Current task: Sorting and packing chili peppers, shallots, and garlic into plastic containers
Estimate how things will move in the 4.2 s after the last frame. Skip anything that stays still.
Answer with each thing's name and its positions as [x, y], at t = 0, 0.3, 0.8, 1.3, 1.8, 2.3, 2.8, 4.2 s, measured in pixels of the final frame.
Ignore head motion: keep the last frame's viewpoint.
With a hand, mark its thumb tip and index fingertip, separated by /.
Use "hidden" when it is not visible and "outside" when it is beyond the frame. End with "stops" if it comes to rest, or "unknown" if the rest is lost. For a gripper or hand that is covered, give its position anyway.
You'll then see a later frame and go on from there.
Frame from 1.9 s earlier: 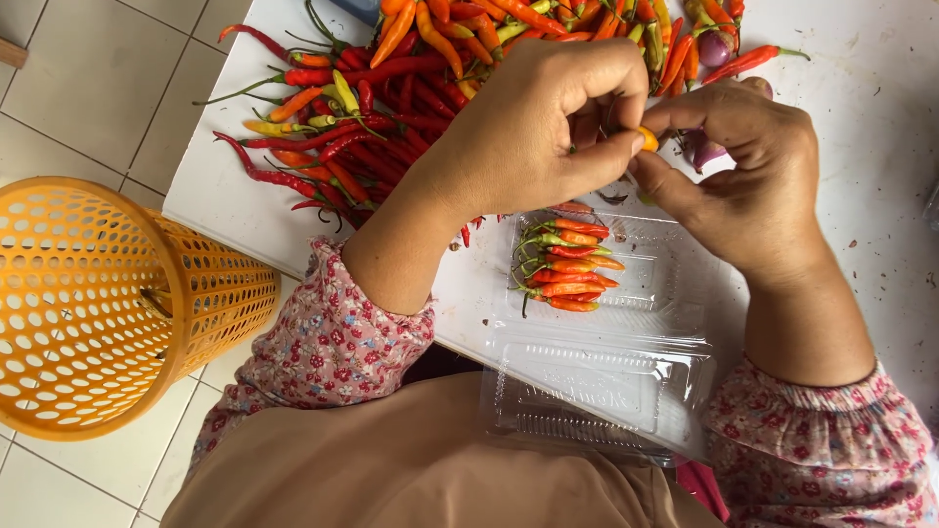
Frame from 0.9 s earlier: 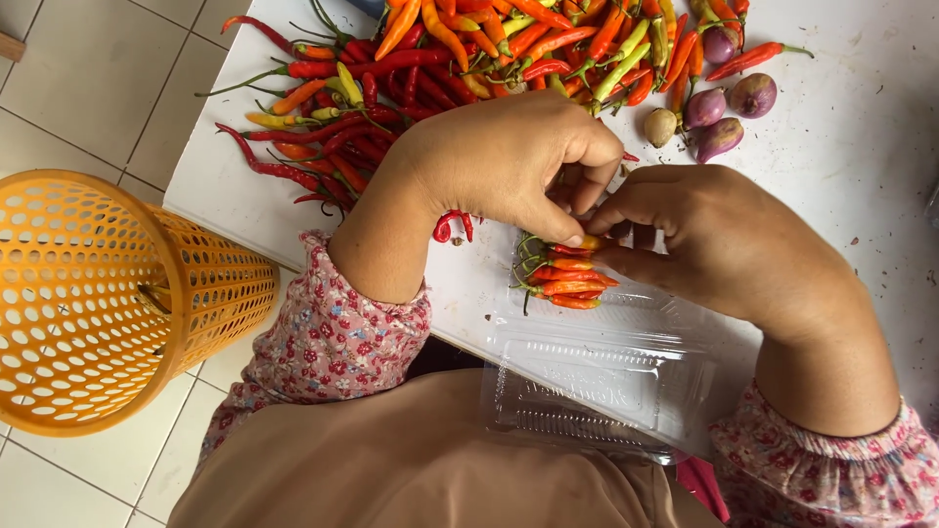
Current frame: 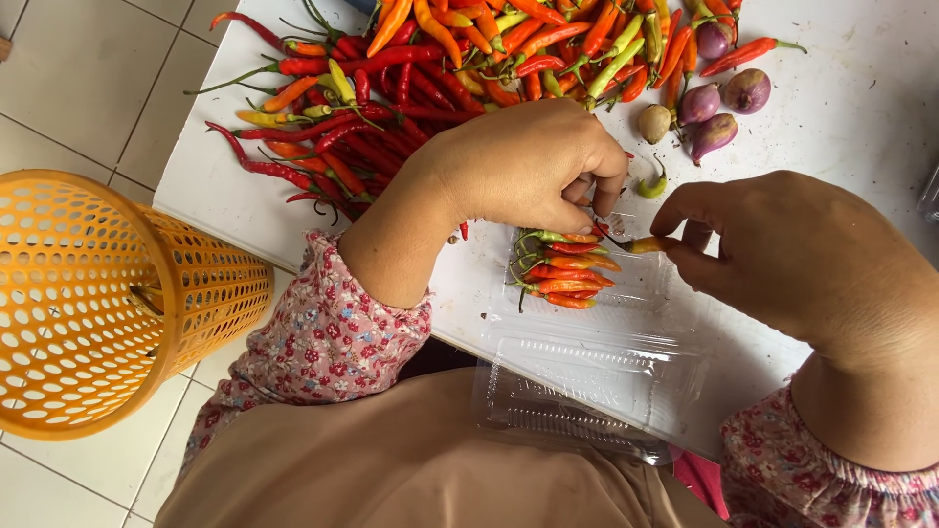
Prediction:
curved yellow-orange chili: [651, 245] [654, 246] [648, 247] [642, 249] [647, 259] [646, 249] [629, 239] [637, 248]
right hand: [668, 250]/[666, 242] [663, 250]/[665, 234] [667, 264]/[667, 255] [669, 258]/[694, 240] [682, 255]/[682, 229] [690, 246]/[705, 261] [672, 235]/[677, 248] [658, 250]/[693, 268]

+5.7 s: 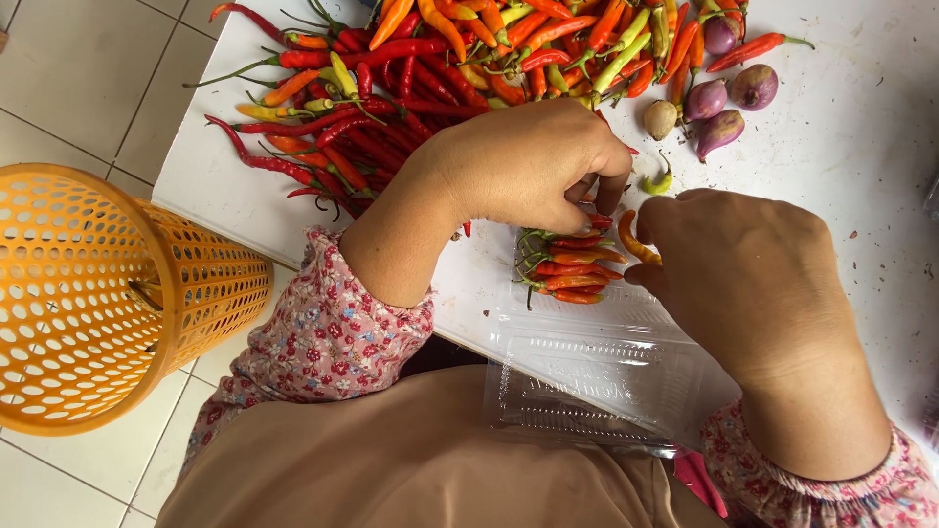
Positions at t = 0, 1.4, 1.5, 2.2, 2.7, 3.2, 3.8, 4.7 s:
curved yellow-orange chili: [634, 242] [629, 242] [632, 240] [638, 235] [637, 235] [638, 243] [676, 262] [651, 255]
left hand: [576, 220]/[588, 209] [575, 222]/[592, 215] [575, 222]/[596, 216] [575, 220]/[595, 219] [578, 216]/[602, 219] [588, 210]/[614, 216] [583, 217]/[608, 217] [586, 226]/[603, 219]
right hand: [634, 271]/[669, 252] [694, 240]/[676, 258] [700, 244]/[681, 257] [672, 244]/[689, 242] [660, 249]/[687, 236] [675, 239]/[689, 242] [673, 288]/[668, 276] [650, 258]/[642, 245]

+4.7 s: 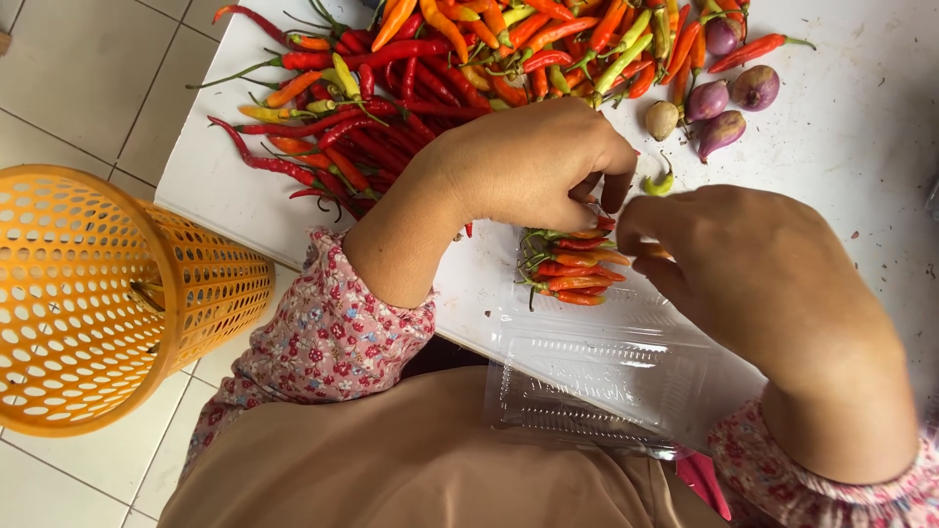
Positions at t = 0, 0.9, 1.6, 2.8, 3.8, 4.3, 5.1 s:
curved yellow-orange chili: [650, 251] [652, 236] [679, 238] stops
light green chili: hidden hidden hidden [654, 180] [661, 267] stops
red chili with green stem: [750, 50] [750, 50] [750, 50] [750, 50] [750, 50] [724, 75] [679, 132]
oval purple shallot: [709, 100] [709, 100] [709, 100] [709, 100] [709, 100] [709, 100] [647, 152]
pointed purple shallot: [722, 131] [722, 131] [722, 131] [722, 131] [722, 131] [722, 131] [668, 183]
left hand: [586, 223]/[602, 216] [576, 208]/[600, 210] [631, 72]/[653, 70] [669, 206]/[668, 183] [615, 71]/[636, 35] [610, 92]/[610, 55] [597, 71]/[611, 58]
right hand: [649, 254]/[642, 242] [696, 233]/[696, 255] [744, 95]/[730, 76] [682, 197]/[697, 194] [764, 82]/[755, 52] [773, 103]/[740, 43] [697, 151]/[678, 98]

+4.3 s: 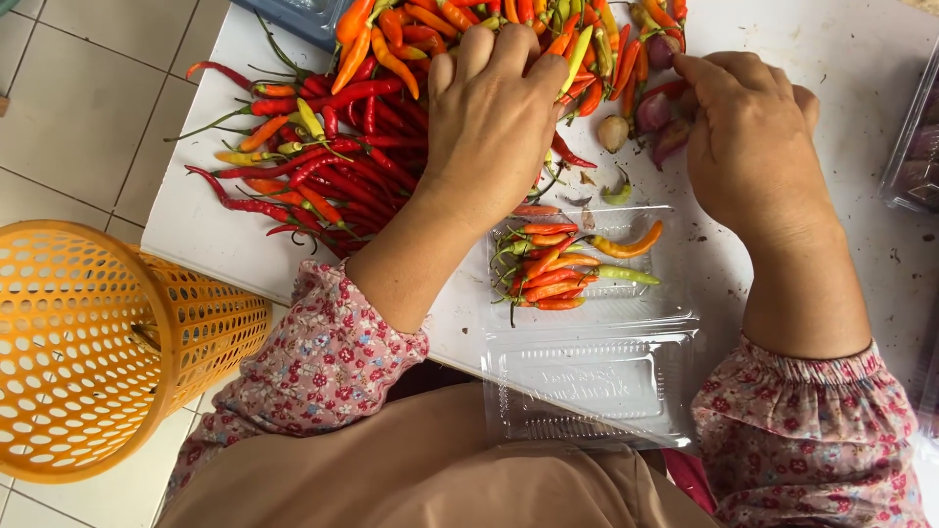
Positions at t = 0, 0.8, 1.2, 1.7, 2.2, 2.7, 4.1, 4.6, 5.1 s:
red chili with green stem: [668, 89] [631, 145] [678, 77] [691, 134] [691, 176] hidden [638, 252] [656, 231] [684, 212]
orange-red chili: hidden hidden [609, 64] [627, 130] [620, 173] [672, 198] [638, 294] stops
oval purple shallot: [653, 113] [602, 166] stops
pointed purple shallot: [671, 139] [624, 194] [616, 193] stops
left hand: [560, 114]/[554, 81] [544, 96]/[555, 84] [565, 106]/[601, 54] [625, 166]/[629, 125] [636, 204]/[631, 160] [628, 218]/[638, 160] [593, 240]/[594, 228] [619, 264]/[597, 223] [629, 252]/[591, 237]
right hand: [713, 112]/[676, 59] [648, 162]/[624, 115] [689, 85]/[666, 66] [634, 152]/[644, 122] [637, 233]/[642, 176] [699, 151]/[690, 133] [625, 292]/[636, 288] [644, 254]/[611, 236] [637, 253]/[650, 233]

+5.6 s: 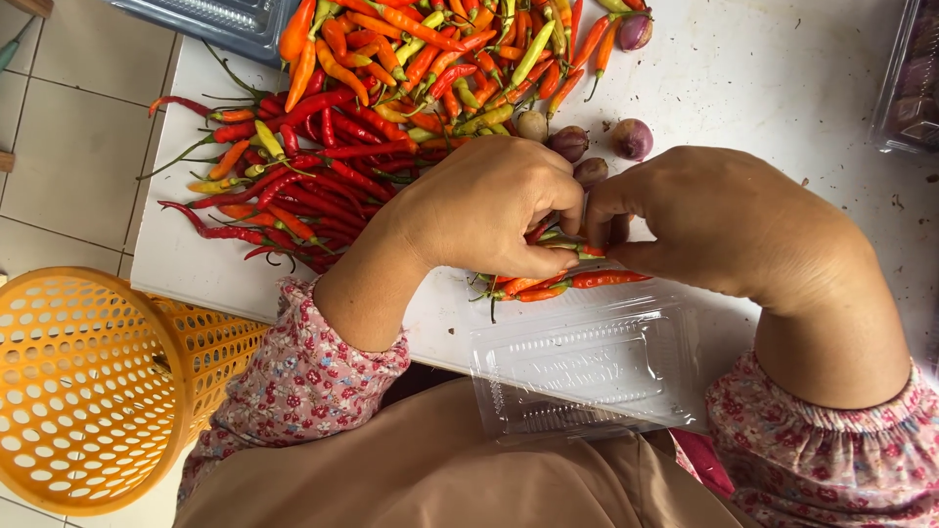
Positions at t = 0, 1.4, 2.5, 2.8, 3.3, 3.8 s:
pale yellow-green chili: [533, 53] [533, 53] [553, 80] [545, 88] [551, 85] [602, 80]
slim orange chili: [605, 48] [605, 48] [605, 48] [604, 73] [604, 110] [603, 116]
left hand: [567, 251]/[554, 241] [544, 115]/[543, 116] [512, 120]/[534, 78] [519, 123]/[530, 88] [524, 112]/[526, 91] [569, 113]/[571, 95]
right hand: [612, 260]/[602, 258] [595, 130]/[587, 118] [609, 119]/[574, 81] [597, 122]/[583, 94] [604, 117]/[608, 105] [607, 103]/[624, 73]

